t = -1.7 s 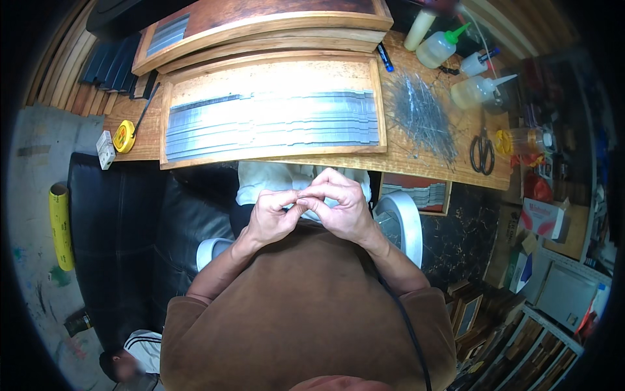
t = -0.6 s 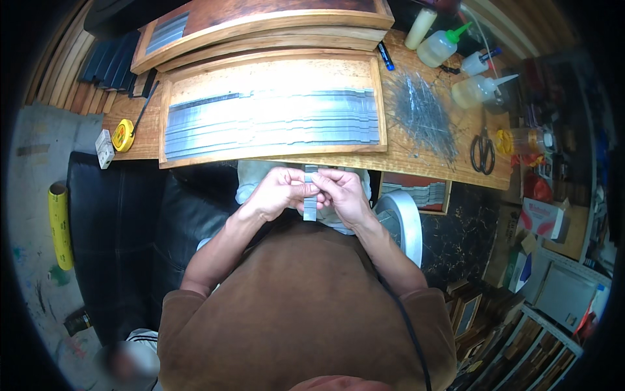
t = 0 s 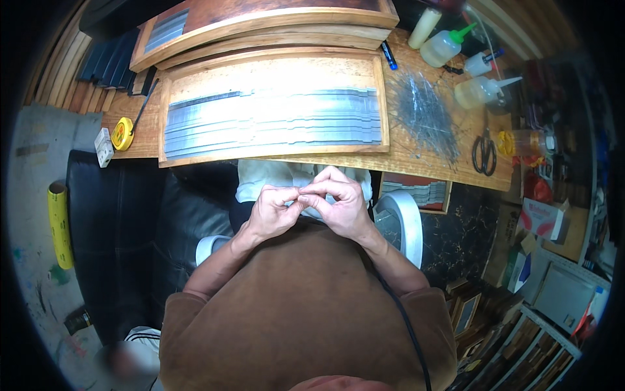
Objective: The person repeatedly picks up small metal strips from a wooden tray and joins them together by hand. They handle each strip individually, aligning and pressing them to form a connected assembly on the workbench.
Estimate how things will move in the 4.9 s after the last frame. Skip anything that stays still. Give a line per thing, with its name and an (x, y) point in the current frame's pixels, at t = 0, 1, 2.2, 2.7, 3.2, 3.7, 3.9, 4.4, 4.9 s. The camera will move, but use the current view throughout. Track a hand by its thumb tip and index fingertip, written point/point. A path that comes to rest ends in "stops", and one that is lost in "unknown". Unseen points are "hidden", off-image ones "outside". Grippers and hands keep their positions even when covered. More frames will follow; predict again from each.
stack of thin metal strips: (298, 198) (289, 200) (288, 205) (288, 207) (289, 206) (289, 206) (289, 206) (290, 206) (293, 197)
left hand: (308, 199)/(310, 196) (299, 199)/(301, 195) (299, 206)/(302, 202) (300, 210)/(301, 207) (299, 209)/(300, 199) (298, 210)/(300, 197) (298, 210)/(301, 198) (298, 210)/(300, 200) (296, 201)/(299, 188)
right hand: (303, 197)/(301, 190) (294, 204)/(290, 193) (290, 208)/(288, 197) (290, 208)/(288, 200) (290, 209)/(288, 200) (290, 210)/(290, 202) (291, 209)/(291, 202) (293, 207)/(293, 201) (341, 176)/(344, 172)

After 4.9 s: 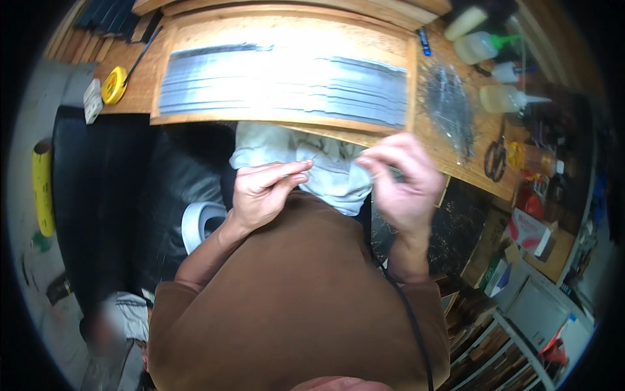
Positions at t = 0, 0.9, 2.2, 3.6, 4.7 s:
stack of thin metal strips: (301, 171) (335, 137) (304, 174) (310, 166) (301, 182)
single thin metal strip: (360, 160) (463, 126) (463, 126) (463, 126) hidden
left hand: (302, 175)/(309, 162) (340, 140)/(351, 135) (314, 174)/(320, 170) (310, 176)/(313, 173) (310, 183)/(313, 183)
right hand: (362, 157)/(367, 153) (343, 140)/(342, 130) (311, 168)/(310, 160) (310, 172)/(308, 163) (304, 182)/(301, 171)

